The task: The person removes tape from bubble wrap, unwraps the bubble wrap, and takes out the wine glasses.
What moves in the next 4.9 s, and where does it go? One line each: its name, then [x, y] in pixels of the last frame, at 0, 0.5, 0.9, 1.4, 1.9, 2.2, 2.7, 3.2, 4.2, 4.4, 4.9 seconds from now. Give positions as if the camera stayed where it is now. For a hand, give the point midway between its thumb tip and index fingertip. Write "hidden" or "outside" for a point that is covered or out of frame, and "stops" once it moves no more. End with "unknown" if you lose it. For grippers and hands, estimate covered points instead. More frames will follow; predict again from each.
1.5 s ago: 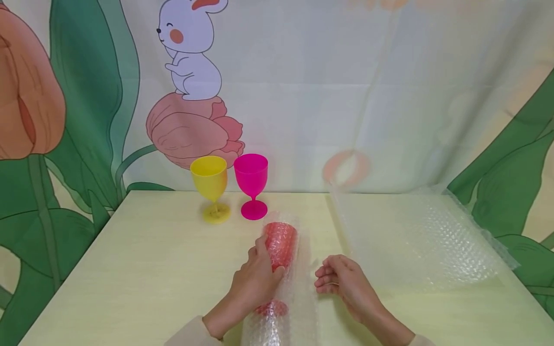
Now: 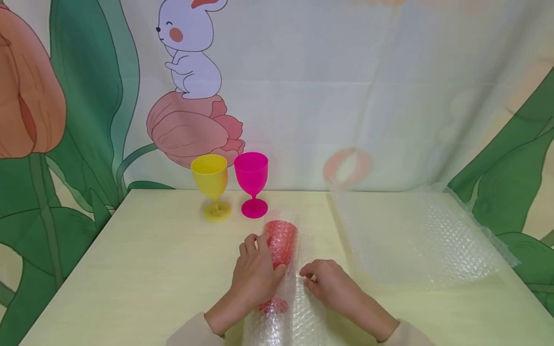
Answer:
red plastic wine glass: [280, 247] [275, 244] [270, 244] [265, 244] [260, 243] [259, 244] [256, 244] [252, 245] [244, 245] [242, 247] [235, 248]
clear bubble wrap sheet: [287, 290] [285, 290] [282, 287] [278, 288] [276, 289] [274, 288] [272, 287] [271, 287] [267, 288] stops
left hand: [269, 244] [277, 243] [266, 241] [260, 239] [262, 236] [261, 238] [257, 237] [250, 238] [250, 245] [245, 246] [234, 246]

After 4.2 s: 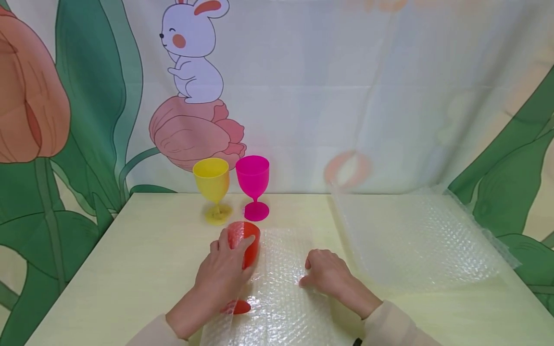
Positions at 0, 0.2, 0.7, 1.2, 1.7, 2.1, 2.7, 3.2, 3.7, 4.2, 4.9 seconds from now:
red plastic wine glass: [246, 248] [243, 249] [237, 251] [229, 252] [221, 252] [216, 252] [208, 252] [207, 250] [203, 249] [202, 249] [208, 248]
clear bubble wrap sheet: [268, 290] [267, 290] [265, 289] [263, 289] [260, 288] [257, 286] [254, 287] [251, 288] [244, 296] [245, 294] [249, 291]
left hand: [251, 248] [246, 249] [236, 248] [228, 248] [218, 249] [212, 249] [201, 253] [199, 251] [194, 253] [195, 257] [203, 242]

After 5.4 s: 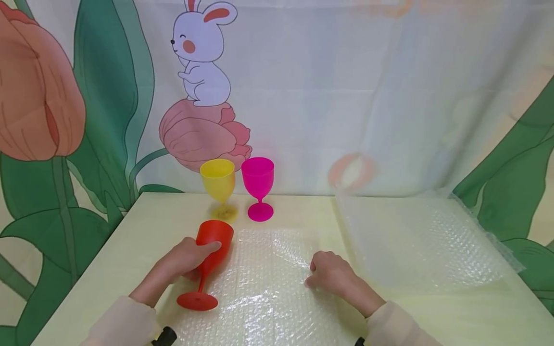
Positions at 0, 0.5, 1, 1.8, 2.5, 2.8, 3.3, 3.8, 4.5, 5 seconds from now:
red plastic wine glass: [213, 247] [209, 246] [205, 253] [205, 262] [193, 275] [189, 280] [176, 288] [174, 288] [169, 279] [166, 270]
left hand: [212, 243] [211, 238] [207, 241] [211, 252] [199, 265] [195, 270] [185, 277] [183, 276] [178, 269] [178, 262]

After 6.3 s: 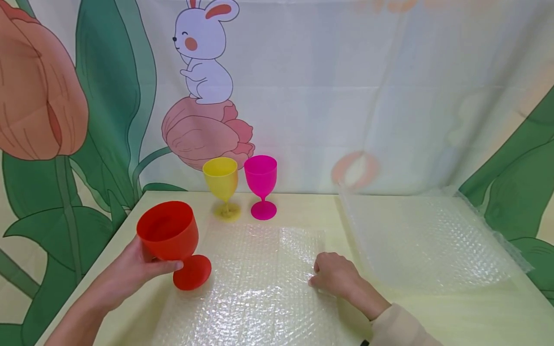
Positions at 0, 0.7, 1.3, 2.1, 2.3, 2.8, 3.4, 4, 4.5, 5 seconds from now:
red plastic wine glass: [170, 239] [172, 230] [171, 218] [175, 200] [177, 196] [176, 190] stops
left hand: [187, 234] [188, 224] [187, 213] [187, 195] [187, 192] stops

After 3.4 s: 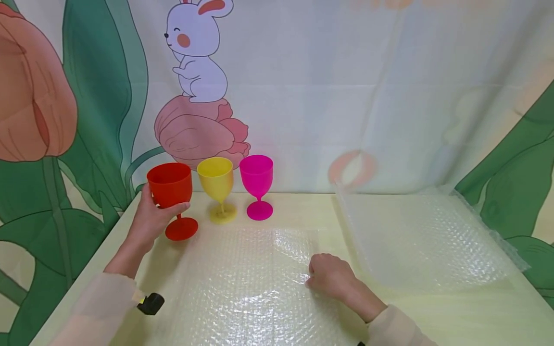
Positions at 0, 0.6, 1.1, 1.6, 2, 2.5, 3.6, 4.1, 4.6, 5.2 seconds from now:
clear bubble wrap sheet: [249, 286] [249, 286] [249, 286] [249, 286] [250, 284] [250, 283] [254, 284] [270, 280] [299, 276] [338, 265]
right hand: [301, 268] [301, 270] [301, 270] [301, 269] [301, 270] [302, 270] [308, 263] [319, 252] [339, 234] [371, 216]

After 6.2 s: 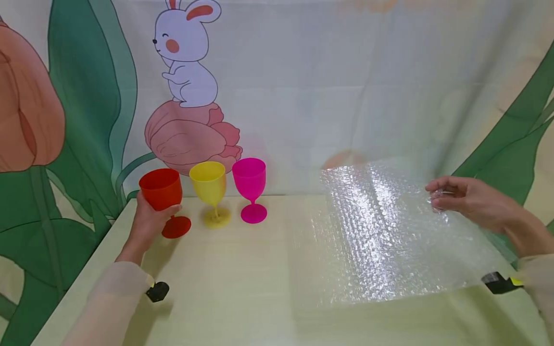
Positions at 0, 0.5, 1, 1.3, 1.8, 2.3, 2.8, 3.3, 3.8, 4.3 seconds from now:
clear bubble wrap sheet: [398, 232] [410, 223] [423, 222] [425, 223] [424, 224] [419, 229] [415, 236] [413, 239] stops
right hand: [408, 195] [423, 190] [435, 193] [438, 192] [441, 184] [429, 185] [421, 195] [417, 200] [415, 203] [417, 207]

